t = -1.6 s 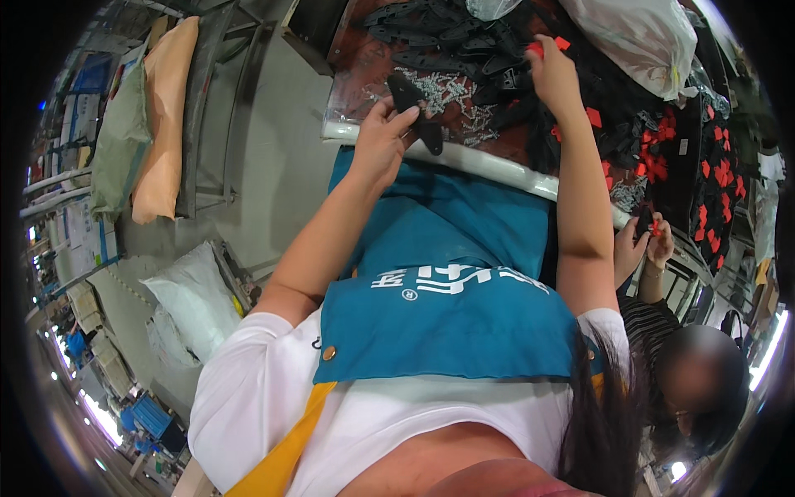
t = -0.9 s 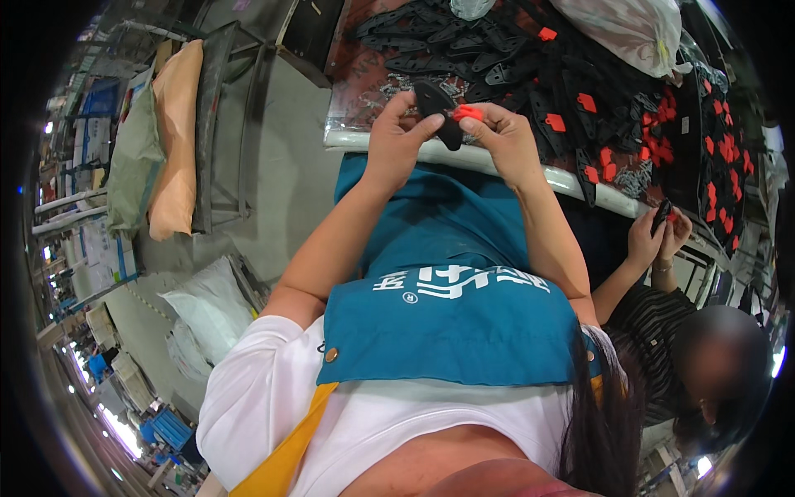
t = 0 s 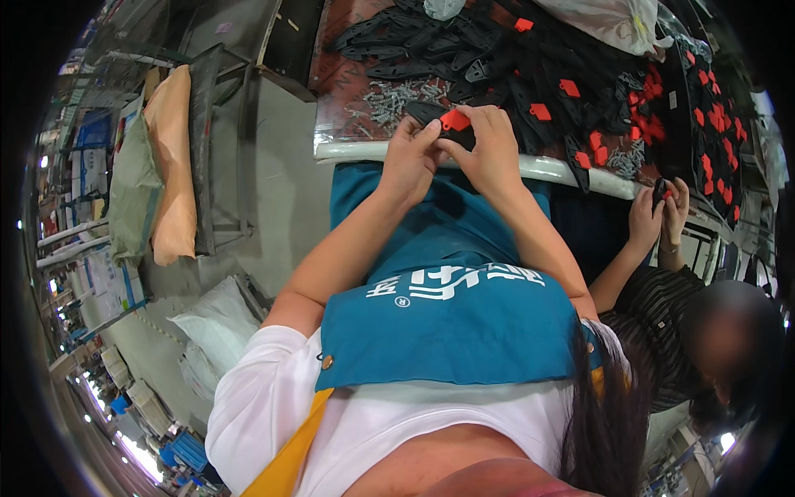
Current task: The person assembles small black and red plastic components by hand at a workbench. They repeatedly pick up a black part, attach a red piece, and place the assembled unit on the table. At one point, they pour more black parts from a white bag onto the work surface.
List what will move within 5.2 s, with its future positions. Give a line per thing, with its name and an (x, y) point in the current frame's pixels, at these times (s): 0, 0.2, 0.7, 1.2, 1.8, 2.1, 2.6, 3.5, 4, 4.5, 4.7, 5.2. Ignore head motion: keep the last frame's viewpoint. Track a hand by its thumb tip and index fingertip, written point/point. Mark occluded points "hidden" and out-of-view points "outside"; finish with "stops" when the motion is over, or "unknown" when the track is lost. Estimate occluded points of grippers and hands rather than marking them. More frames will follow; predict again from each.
black plastic plate: (440, 123) (484, 103) hidden hidden hidden hidden hidden hidden hidden hidden hidden hidden
red plastic clip: (455, 121) (497, 109) hidden hidden hidden hidden hidden hidden hidden hidden hidden hidden
black plastic plate: hidden hidden hidden (470, 85) (377, 123) (377, 131) (392, 121) (387, 121) (401, 121) (412, 122) (418, 123) (403, 121)
left hand: (436, 118)/(434, 119) (458, 125)/(454, 114) (413, 123)/(415, 117) (419, 124)/(434, 122) (379, 129)/(370, 117) (373, 135)/(374, 121) (392, 131)/(375, 102) (389, 132)/(383, 120) (397, 125)/(397, 122) (411, 128)/(408, 125) (416, 130)/(416, 128) (400, 120)/(399, 122)
right hand: (447, 142)/(463, 108) (484, 121)/(506, 100) (519, 56)/(527, 39) (463, 89)/(465, 75) (445, 124)/(442, 117) (440, 135)/(441, 129) (443, 127)/(443, 120) (414, 126)/(428, 116) (420, 125)/(417, 117) (424, 119)/(425, 121) (429, 121)/(431, 124) (462, 112)/(466, 108)

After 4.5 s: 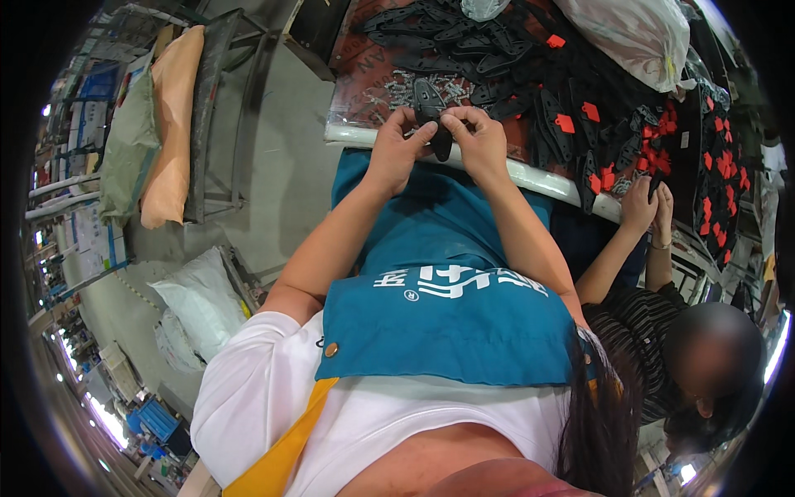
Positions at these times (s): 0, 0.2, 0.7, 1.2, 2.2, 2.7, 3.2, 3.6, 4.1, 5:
black plastic plate: (432, 118) (438, 120) (424, 115) (429, 116) (433, 122) (444, 130) (441, 128) (444, 136) (453, 141) (610, 167)
red plastic clip: hidden hidden (519, 100) (498, 94) (468, 124) (467, 132) (466, 132) (471, 142) (470, 148) (618, 164)
left hand: (432, 124)/(428, 120) (436, 127)/(435, 124) (421, 114)/(419, 116) (426, 120)/(423, 115) (440, 128)/(431, 111) (447, 144)/(444, 120) (436, 134)/(439, 116) (437, 147)/(442, 131) (449, 147)/(453, 132) (444, 131)/(450, 121)
right hand: (445, 117)/(445, 118) (451, 120)/(450, 123) (481, 115)/(486, 112) (497, 102)/(501, 85) (471, 128)/(467, 115) (471, 137)/(467, 125) (468, 141)/(467, 126) (474, 149)/(471, 130) (472, 155)/(469, 141) (598, 153)/(624, 160)

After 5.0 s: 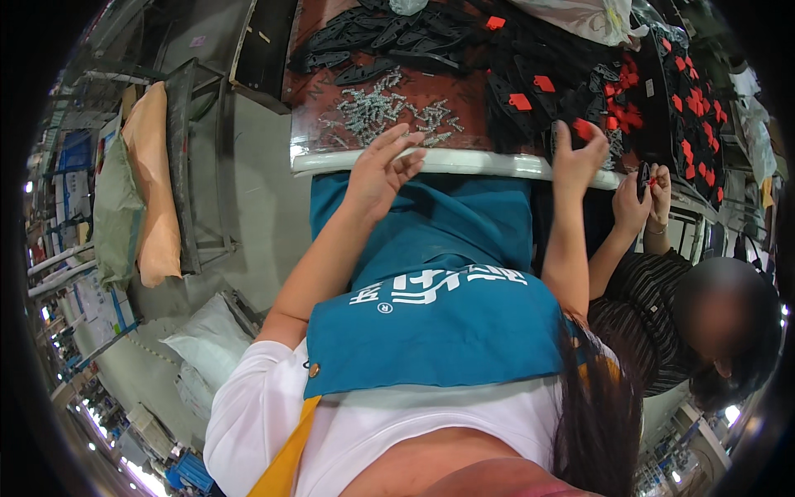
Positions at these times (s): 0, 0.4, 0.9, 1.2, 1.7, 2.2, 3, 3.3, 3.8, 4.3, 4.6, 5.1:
red plastic clip: (584, 129) (571, 148) (569, 149) (567, 150) (562, 152) hidden hidden hidden hidden hidden hidden hidden
black plastic plate: hidden hidden hidden (501, 10) (411, 108) (361, 134) (366, 133) (366, 133) (383, 130) (389, 128) (368, 120) (361, 127)
left hand: (399, 139)/(405, 128) (382, 128)/(389, 115) (347, 138)/(352, 129) (368, 129)/(373, 121) (375, 134)/(386, 110) (361, 132)/(369, 133) (354, 128)/(363, 133) (358, 130)/(364, 133) (383, 131)/(376, 121) (388, 135)/(381, 124) (369, 121)/(363, 110) (362, 125)/(357, 118)
right hand: (560, 123)/(589, 124) (561, 132)/(587, 125) (487, 42)/(507, 22) (493, 11)/(497, 2) (448, 110)/(437, 74) (452, 80)/(449, 65) (433, 77)/(436, 72) (428, 79)/(429, 75) (400, 122)/(397, 118) (401, 126)/(403, 124) (464, 52)/(466, 47) (492, 71)/(499, 51)

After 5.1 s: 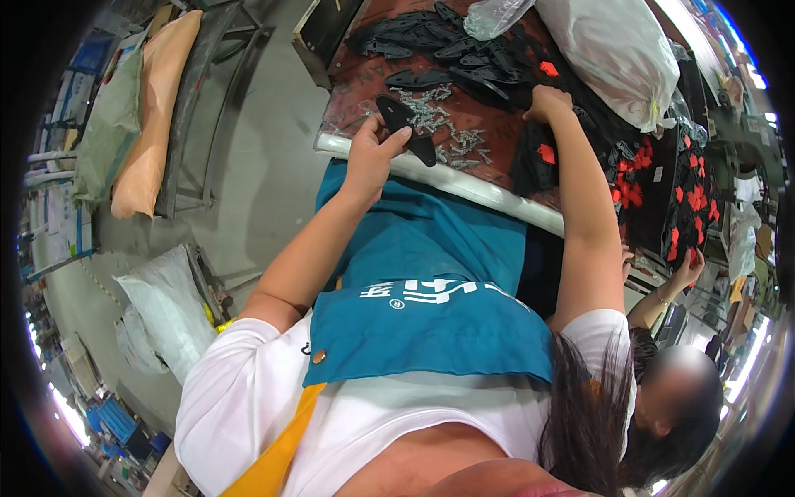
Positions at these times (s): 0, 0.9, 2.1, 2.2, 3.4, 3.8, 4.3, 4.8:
black plastic plate: (405, 129) (428, 133) (443, 139) (444, 139) hidden hidden hidden hidden
red plastic clip: hidden (469, 129) (467, 140) (468, 140) (552, 145) (557, 151) stops
black plastic plate: hidden hidden hidden hidden hidden hidden (500, 130) (407, 139)
left hand: (407, 128)/(403, 120) (433, 135)/(430, 123) (448, 147)/(448, 127) (448, 147)/(448, 128) (439, 153)/(445, 143) (404, 147)/(410, 139) (445, 142)/(453, 139) (401, 146)/(403, 139)
right hand: (528, 117)/(540, 102) (475, 135)/(482, 124) (471, 142)/(474, 125) (469, 143)/(473, 126) (538, 131)/(568, 128) (579, 120)/(580, 103) (515, 138)/(513, 124) (474, 130)/(476, 125)

